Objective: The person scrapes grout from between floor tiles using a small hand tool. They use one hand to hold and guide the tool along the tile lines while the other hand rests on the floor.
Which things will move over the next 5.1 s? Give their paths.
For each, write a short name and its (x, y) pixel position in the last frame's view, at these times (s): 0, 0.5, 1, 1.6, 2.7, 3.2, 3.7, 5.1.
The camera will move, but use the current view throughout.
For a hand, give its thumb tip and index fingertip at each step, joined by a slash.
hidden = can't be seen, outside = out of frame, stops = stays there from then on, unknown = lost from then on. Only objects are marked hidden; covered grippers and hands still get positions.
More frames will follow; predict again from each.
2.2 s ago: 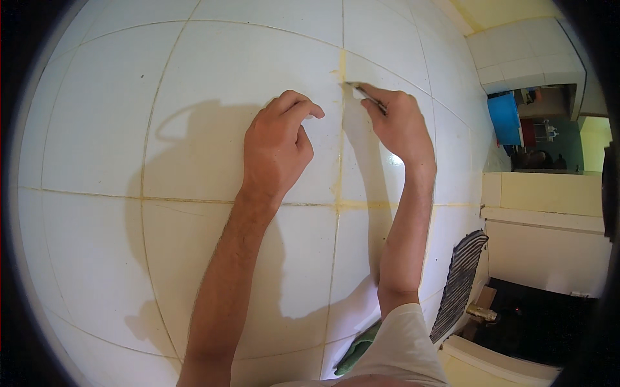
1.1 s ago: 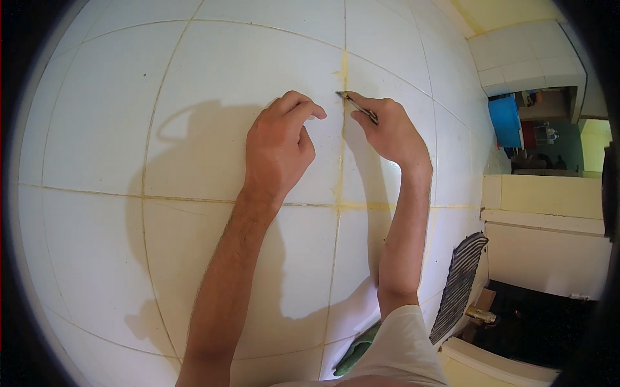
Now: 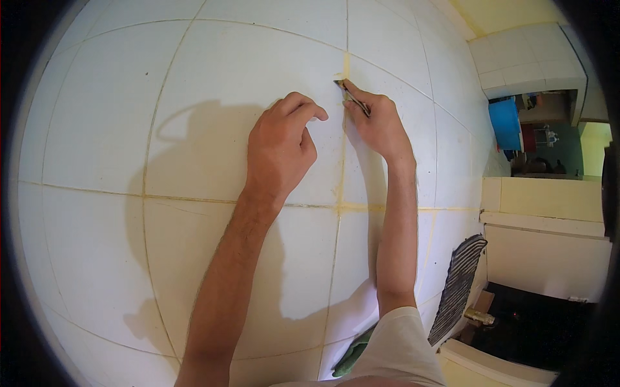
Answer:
small metal scraper with dark handle: (353, 97) (350, 93) (353, 93) (354, 90) (366, 84) (368, 86) (356, 89) (360, 96)
right hand: (349, 104)/(347, 83) (346, 100)/(346, 79) (351, 98)/(348, 86) (355, 90)/(355, 82) (364, 84)/(361, 79) (363, 80)/(357, 77) (350, 84)/(350, 74) (356, 80)/(346, 86)

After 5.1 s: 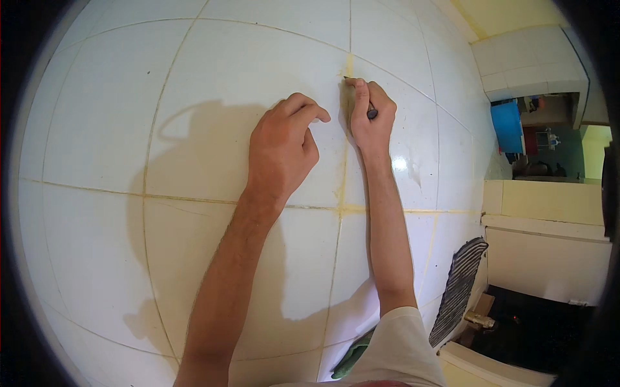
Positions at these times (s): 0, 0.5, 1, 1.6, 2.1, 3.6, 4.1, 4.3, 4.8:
small metal scraper with dark handle: (363, 98) (370, 109) (361, 100) (362, 100) (367, 108) (368, 92) (379, 87) (375, 83) (373, 87)
right hand: (360, 82)/(350, 88) (370, 84)/(353, 101) (358, 81)/(345, 91) (358, 80)/(346, 96) (364, 87)/(352, 102) (360, 81)/(365, 88) (371, 80)/(376, 82) (374, 78)/(374, 79) (373, 79)/(369, 79)

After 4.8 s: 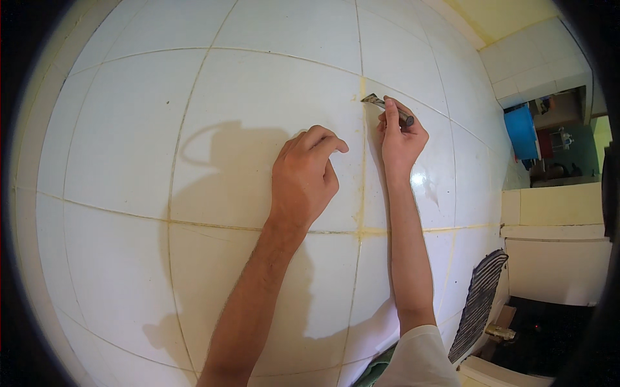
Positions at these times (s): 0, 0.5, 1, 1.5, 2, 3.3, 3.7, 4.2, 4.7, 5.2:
small metal scraper with dark handle: (387, 108) (375, 112) (386, 110) (380, 119) (377, 118) (379, 123) (372, 118) (387, 135) stops
right hand: (386, 101)/(383, 101) (372, 105)/(376, 102) (381, 104)/(382, 103) (376, 106)/(373, 111) (378, 104)/(367, 111) (371, 107)/(368, 122) (365, 106)/(366, 124) (384, 116)/(378, 138) (389, 122)/(375, 122) (389, 122)/(377, 127)

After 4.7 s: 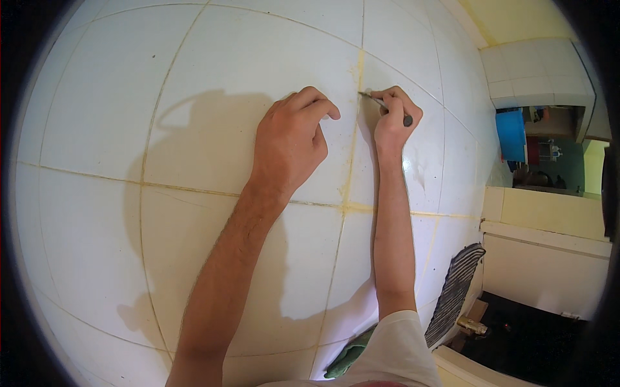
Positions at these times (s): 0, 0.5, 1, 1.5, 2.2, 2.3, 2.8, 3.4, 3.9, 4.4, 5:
small metal scraper with dark handle: (386, 106) (387, 108) (382, 97) (375, 102) (373, 102) (376, 105) (371, 99) (386, 91) (383, 89) (379, 90) (387, 90)
right hand: (388, 96)/(373, 94) (389, 96)/(375, 99) (384, 89)/(367, 87) (374, 91)/(365, 92) (372, 92)/(366, 94) (373, 94)/(366, 94) (369, 90)/(364, 90) (379, 84)/(380, 78) (374, 85)/(374, 75) (379, 82)/(369, 75) (396, 76)/(376, 79)

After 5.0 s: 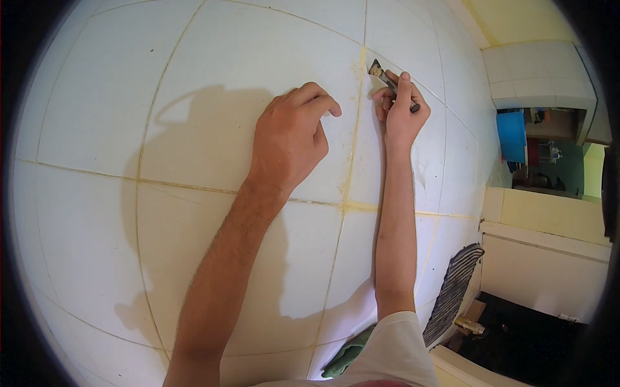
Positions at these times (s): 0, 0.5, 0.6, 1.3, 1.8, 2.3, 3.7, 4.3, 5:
small metal scraper with dark handle: (393, 86) (391, 89) (390, 88) (389, 86) (388, 89) (391, 82) (379, 92) (378, 98) (378, 91)
right hand: (403, 72)/(382, 75) (404, 74)/(380, 79) (400, 73)/(379, 77) (397, 71)/(377, 77) (398, 74)/(380, 79) (391, 84)/(386, 70) (374, 93)/(370, 85) (377, 97)/(370, 93) (374, 92)/(369, 89)

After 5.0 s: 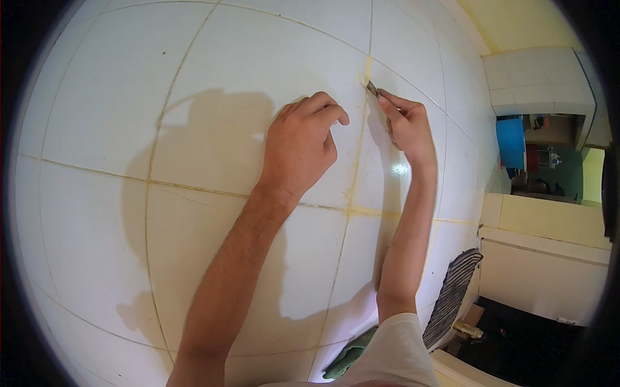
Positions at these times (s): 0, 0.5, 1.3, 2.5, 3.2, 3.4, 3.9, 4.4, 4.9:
small metal scraper with dark handle: (383, 99) (384, 111) (379, 88) (380, 69) (381, 69) (379, 68) (380, 76) (380, 79) (383, 81)
left hand: (312, 125)/(339, 121) (310, 125)/(336, 120) (327, 131)/(349, 124) (318, 126)/(343, 120) stops
right hand: (379, 100)/(374, 96) (383, 109)/(375, 106) (376, 88)/(375, 78) (376, 71)/(374, 64) (378, 72)/(376, 73) (376, 66)/(374, 66) (378, 75)/(375, 78) (379, 80)/(377, 79) (379, 86)/(373, 75)

